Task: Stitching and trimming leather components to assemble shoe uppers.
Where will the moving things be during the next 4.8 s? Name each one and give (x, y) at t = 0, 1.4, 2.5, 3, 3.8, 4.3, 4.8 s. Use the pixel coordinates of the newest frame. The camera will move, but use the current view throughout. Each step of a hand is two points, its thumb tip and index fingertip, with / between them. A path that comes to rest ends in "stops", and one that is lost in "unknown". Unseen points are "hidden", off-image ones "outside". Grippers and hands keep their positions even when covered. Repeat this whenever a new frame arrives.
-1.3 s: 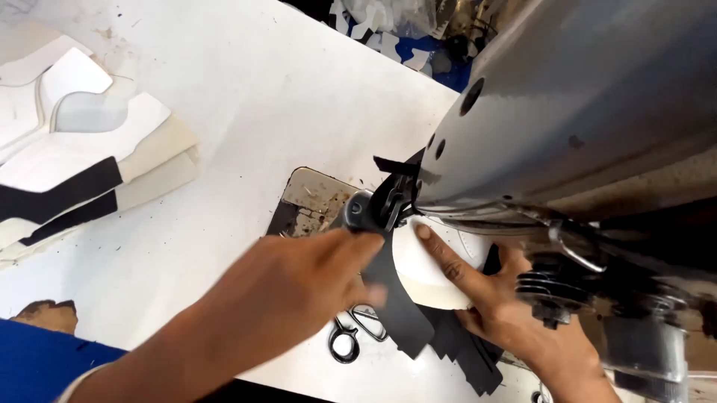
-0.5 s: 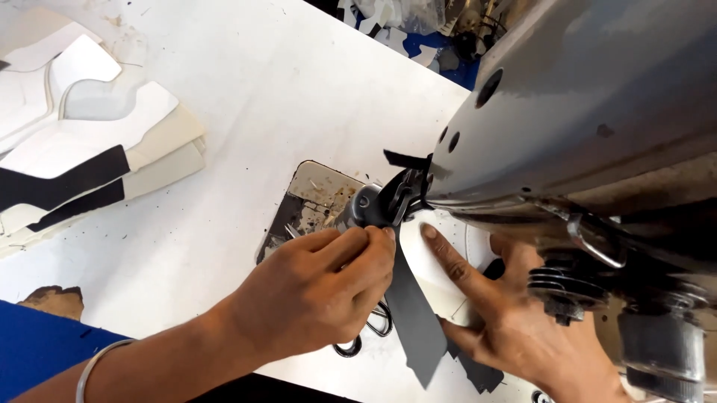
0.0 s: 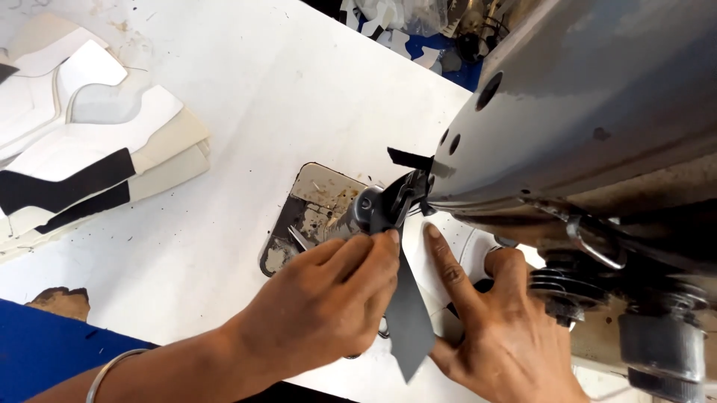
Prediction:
white and black leather shoe upper: (465, 269) (470, 288) (456, 288) (451, 290) (442, 277) stops
curved black leather strip: (406, 280) (397, 231) (411, 222) (398, 219) (391, 212) (386, 202) (392, 199)
left hand: (375, 279)/(381, 253) (369, 271)/(383, 247) (382, 254)/(388, 226) (381, 258)/(367, 251) (305, 254)/(301, 251) (300, 257)/(297, 255) (308, 262)/(304, 258)
right hand: (443, 346)/(430, 230) (364, 337)/(451, 243) (423, 317)/(448, 275) (397, 337)/(427, 295) (370, 358)/(379, 330) (366, 356)/(377, 351) (372, 354)/(377, 336)

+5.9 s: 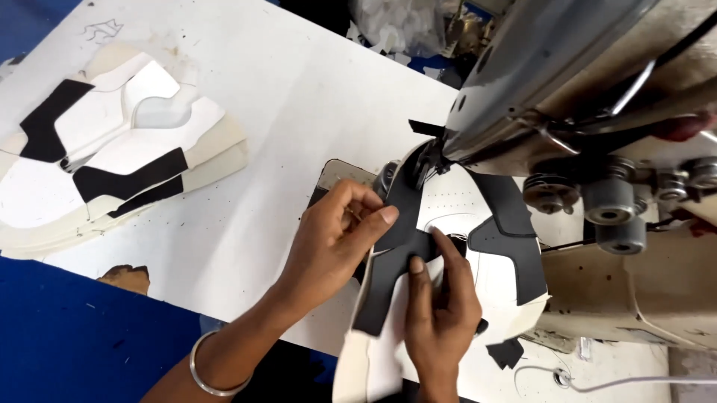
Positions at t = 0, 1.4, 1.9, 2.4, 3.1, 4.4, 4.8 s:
white and black leather shoe upper: (448, 257) (442, 260) (432, 254) (439, 259) stops
left hand: (390, 212)/(379, 214) (395, 212)/(367, 233) (385, 219)/(353, 241) (389, 215)/(371, 227) (391, 210)/(363, 230) (394, 200)/(370, 222) (394, 202)/(373, 223)
right hand: (416, 262)/(437, 232) (416, 245)/(433, 212) (415, 233)/(433, 203) (418, 244)/(438, 218) (419, 242)/(439, 213) (405, 297)/(448, 274) (402, 296)/(429, 272)

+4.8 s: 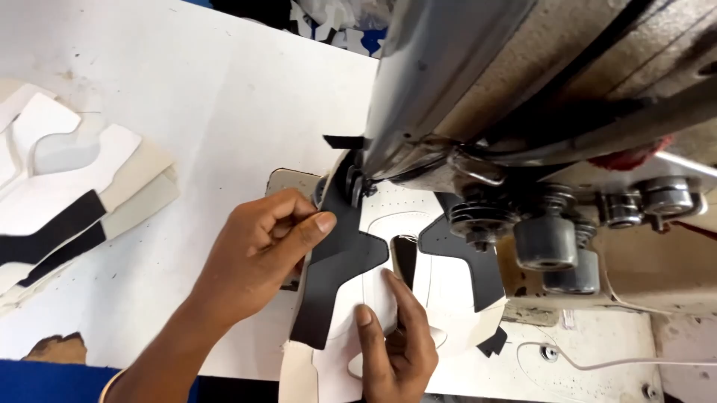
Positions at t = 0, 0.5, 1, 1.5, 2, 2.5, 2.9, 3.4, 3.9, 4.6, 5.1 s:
white and black leather shoe upper: (392, 263) (389, 262) (391, 258) (397, 256) (390, 262) (383, 247) (374, 230) (348, 216) (380, 213) (379, 212) (374, 203)
curved black leather strip: (339, 201) (337, 202) (337, 198) (341, 197) (338, 199) (336, 176) (342, 137) (301, 101) (336, 97) (333, 96) (320, 83)
left hand: (327, 216)/(311, 243) (323, 229)/(303, 251) (321, 227)/(302, 247) (324, 226)/(306, 246) (324, 228)/(301, 247) (322, 211)/(298, 229) (324, 196)/(300, 208) (279, 167)/(258, 119) (337, 212)/(342, 161) (344, 220)/(343, 157) (340, 218)/(326, 154)
right hand: (365, 309)/(391, 274) (359, 295)/(383, 261) (366, 294)/(385, 259) (370, 295)/(390, 262) (364, 299)/(384, 263) (363, 279)/(383, 245) (370, 253)/(389, 221) (388, 266)/(414, 207) (369, 231)/(409, 222) (365, 228)/(395, 222) (371, 213)/(401, 205)

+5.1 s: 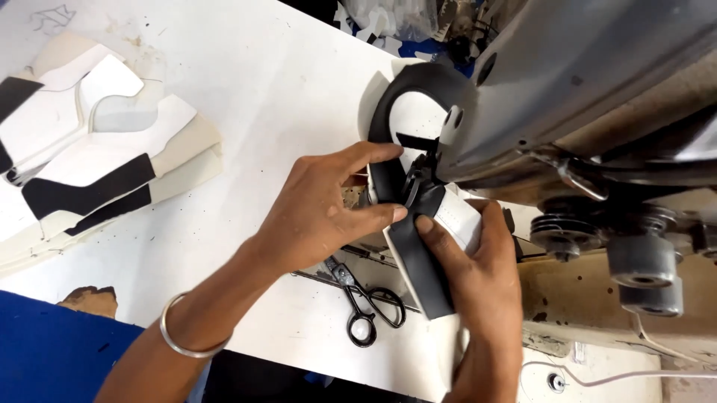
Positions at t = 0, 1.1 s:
white and black leather shoe upper: (434, 207) (428, 191)
curved black leather strip: (403, 81) (383, 63)
left hand: (404, 217)/(396, 152) (389, 183)/(386, 133)
right hand: (426, 217)/(452, 214) (433, 198)/(447, 179)

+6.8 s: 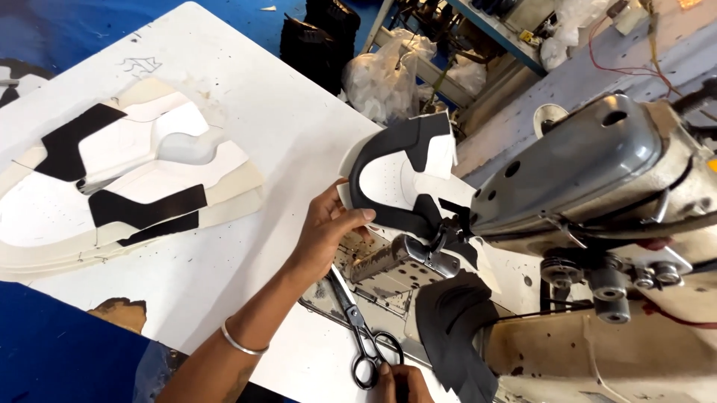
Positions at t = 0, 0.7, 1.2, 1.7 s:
white and black leather shoe upper: (409, 190) (441, 236) (437, 230) (392, 204)
curved black leather strip: (361, 168) (384, 192) (382, 188) hidden
left hand: (372, 214)/(372, 199) (366, 194)/(366, 210) (367, 197)/(374, 175) (373, 171)/(359, 177)
right hand: (388, 365)/(390, 372) (386, 348)/(392, 356) stops

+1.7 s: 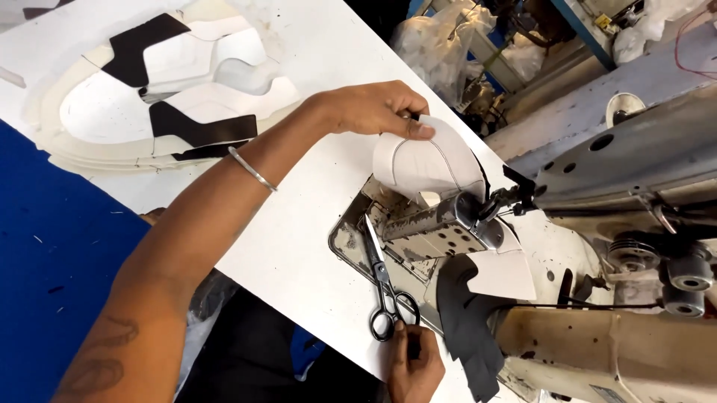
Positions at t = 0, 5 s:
white and black leather shoe upper: (443, 179) (417, 127)
left hand: (433, 139)/(412, 143) (382, 142)/(368, 128)
right hand: (401, 324)/(404, 332) (400, 327)/(430, 301)

